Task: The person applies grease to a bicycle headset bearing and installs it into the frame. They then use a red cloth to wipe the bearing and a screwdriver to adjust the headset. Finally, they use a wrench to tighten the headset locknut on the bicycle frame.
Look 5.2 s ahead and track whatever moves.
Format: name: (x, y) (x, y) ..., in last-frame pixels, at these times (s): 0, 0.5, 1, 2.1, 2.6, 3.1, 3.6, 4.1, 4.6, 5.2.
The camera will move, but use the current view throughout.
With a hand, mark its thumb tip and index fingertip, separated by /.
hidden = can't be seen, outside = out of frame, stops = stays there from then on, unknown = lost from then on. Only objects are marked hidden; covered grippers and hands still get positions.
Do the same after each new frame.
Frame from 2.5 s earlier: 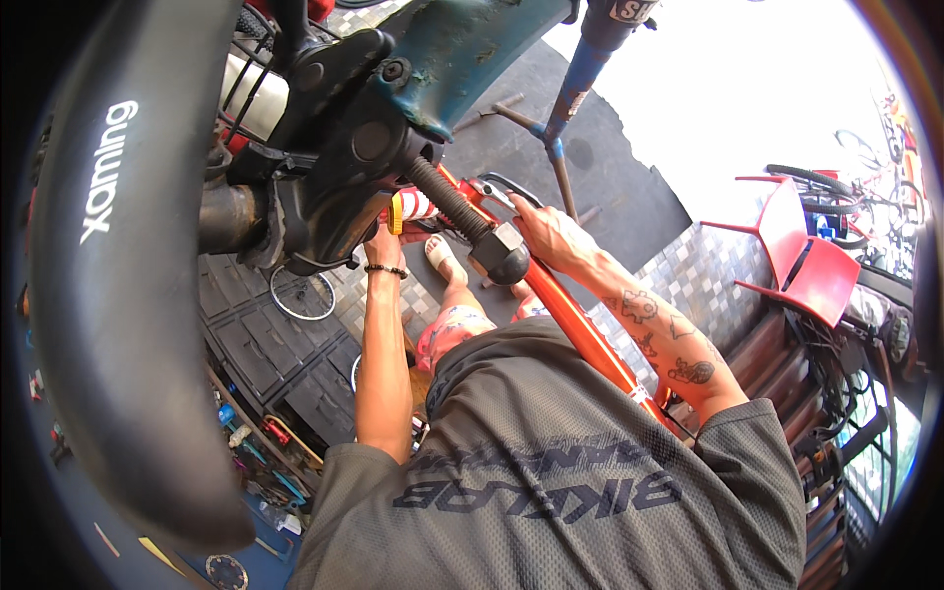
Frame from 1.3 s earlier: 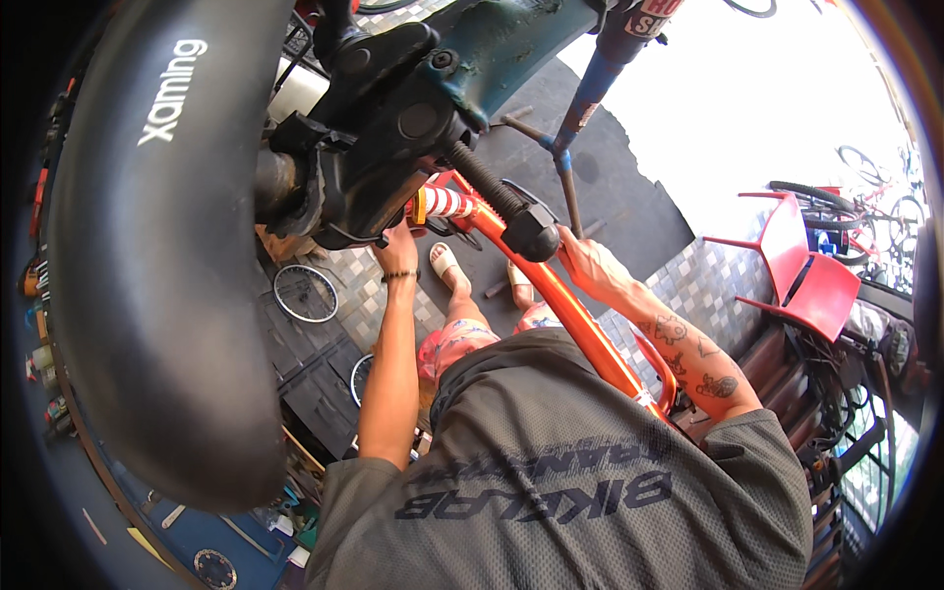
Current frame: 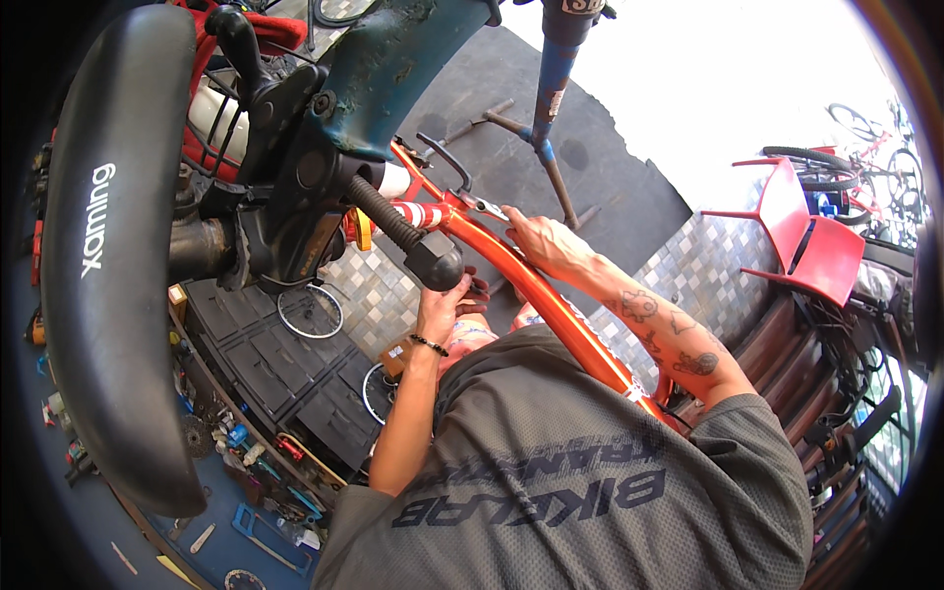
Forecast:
silver adjustable wrench: (491, 209) (487, 207) (486, 207) (489, 208) (490, 207) (542, 200) (498, 214) (494, 210) (494, 209) (488, 205)
left hand: (464, 275)/(473, 272) (437, 258)/(466, 270) (431, 260)/(459, 274) (435, 254)/(463, 270) (458, 253)/(462, 262) (449, 263)/(466, 261) (460, 259)/(467, 258) (457, 260)/(471, 262) (459, 253)/(463, 251) (464, 252)/(459, 245)
right hand: (511, 236)/(508, 211) (507, 234)/(508, 211) (507, 232)/(509, 215) (510, 231)/(508, 212) (511, 230)/(508, 210) (556, 229)/(553, 205) (519, 237)/(514, 210) (513, 234)/(511, 210) (510, 232)/(511, 211) (507, 232)/(512, 220)

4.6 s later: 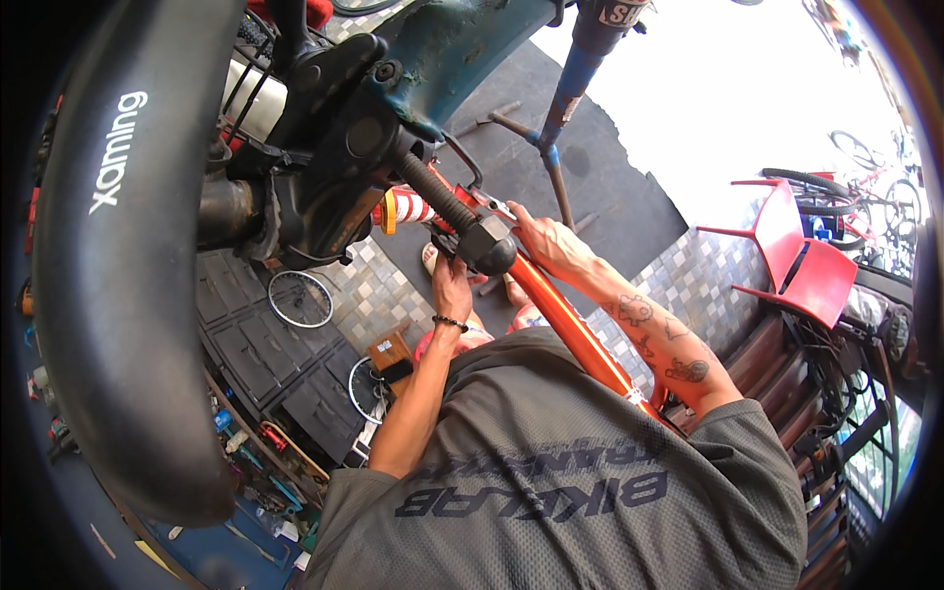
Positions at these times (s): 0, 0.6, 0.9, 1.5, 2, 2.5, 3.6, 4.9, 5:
silver adjustable wrench: (500, 208) (495, 203) (496, 205) (499, 208) (500, 206) (524, 204) (498, 209) stops
black bicycle crank: (466, 158) (469, 159) (489, 176) (473, 166) (475, 164) (475, 167) (460, 154) stops
left hand: (461, 249)/(465, 248) (466, 249)/(461, 241) (441, 237)/(439, 225) (465, 247)/(464, 244) (465, 248)/(465, 248) (468, 260)/(473, 262) (466, 263)/(471, 268) (463, 275)/(466, 274) (466, 273)/(467, 270)
right hand: (515, 232)/(517, 211) (512, 231)/(518, 220) (513, 237)/(521, 227) (517, 235)/(519, 214) (515, 229)/(519, 220) (548, 241)/(543, 207) (516, 235)/(520, 216) (514, 232)/(509, 200) (515, 232)/(510, 199)

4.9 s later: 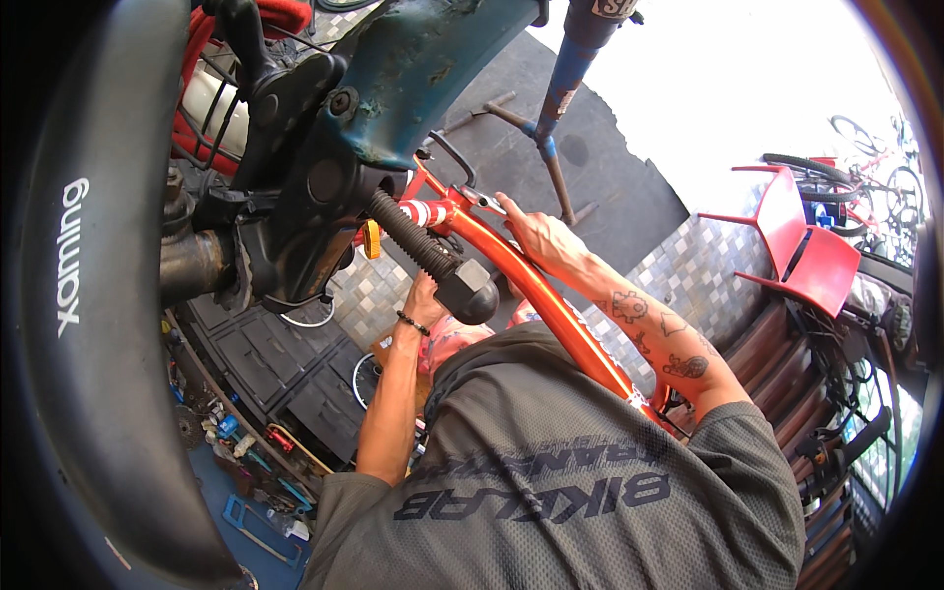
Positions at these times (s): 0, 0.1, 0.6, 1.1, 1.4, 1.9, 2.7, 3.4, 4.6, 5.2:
silver adjustable wrench: (488, 202) (489, 202) (538, 204) (496, 206) (487, 198) (491, 202) (493, 203) (516, 211) (494, 209) (491, 204)
black bicycle crank: (457, 156) (458, 157) (465, 162) (459, 158) (459, 156) (458, 156) (463, 159) (486, 179) (495, 184) (494, 184)
left hand: (461, 274)/(464, 272) (463, 272)/(465, 268) (440, 270)/(455, 265) (466, 272)/(470, 271) (455, 273)/(465, 272) (467, 269)/(469, 268) (468, 257)/(462, 256) (402, 243)/(405, 233) (391, 238)/(380, 221) (395, 232)/(383, 216)
right hand: (511, 230)/(505, 196) (511, 229)/(505, 196) (551, 228)/(548, 196) (516, 235)/(509, 200) (511, 222)/(503, 190) (510, 228)/(507, 200) (512, 229)/(510, 200) (536, 240)/(530, 205) (513, 237)/(510, 204) (510, 232)/(507, 200)

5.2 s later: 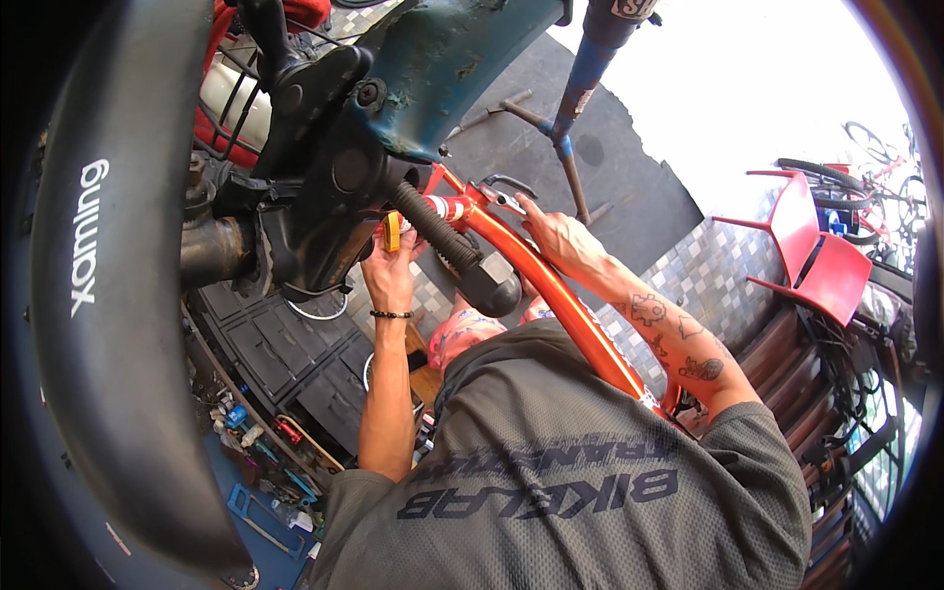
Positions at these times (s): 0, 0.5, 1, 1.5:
silver adjustable wrench: (507, 202) (505, 202) (507, 201) (566, 245)
left hand: (410, 228)/(399, 211) (419, 251)/(403, 228) (419, 244)/(405, 228) (383, 220)/(392, 207)
right hand: (526, 230)/(523, 198) (525, 230)/(523, 199) (525, 228)/(524, 197) (581, 265)/(577, 241)

